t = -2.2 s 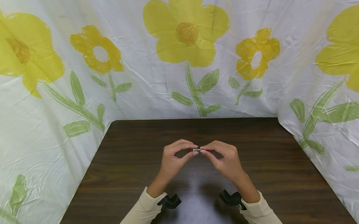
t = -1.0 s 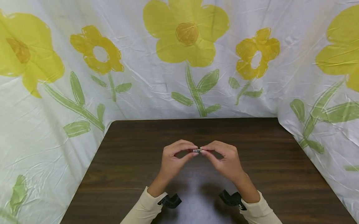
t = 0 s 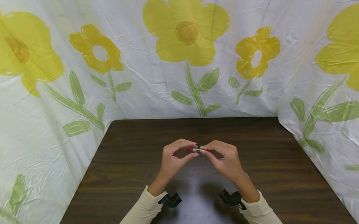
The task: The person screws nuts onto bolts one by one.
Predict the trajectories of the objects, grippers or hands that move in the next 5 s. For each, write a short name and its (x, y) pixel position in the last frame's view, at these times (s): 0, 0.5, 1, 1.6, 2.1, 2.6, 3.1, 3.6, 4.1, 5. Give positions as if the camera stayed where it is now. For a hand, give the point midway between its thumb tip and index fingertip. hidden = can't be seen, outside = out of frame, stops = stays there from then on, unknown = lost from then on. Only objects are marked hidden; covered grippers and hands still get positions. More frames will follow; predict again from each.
small silver bolt: (197, 150) (197, 149) (196, 148) (197, 163) (198, 171) stops
small silver nut: (195, 150) (194, 149) (195, 148) (196, 163) (196, 171) stops
left hand: (194, 151) (193, 150) (192, 149) (195, 163) (196, 172) (196, 174) (196, 171) (192, 158) (191, 149) (191, 150)
right hand: (199, 151) (198, 151) (196, 150) (198, 165) (198, 173) (198, 175) (198, 174) (203, 155) (201, 149) (201, 150)

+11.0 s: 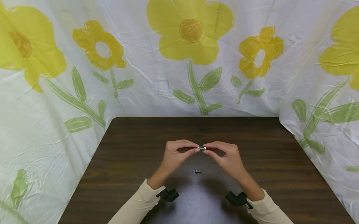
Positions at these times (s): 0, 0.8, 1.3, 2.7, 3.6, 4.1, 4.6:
left hand: (197, 150) (196, 150) (195, 148) (192, 147) stops
right hand: (202, 151) (201, 152) (200, 146) (198, 148) (197, 147) stops

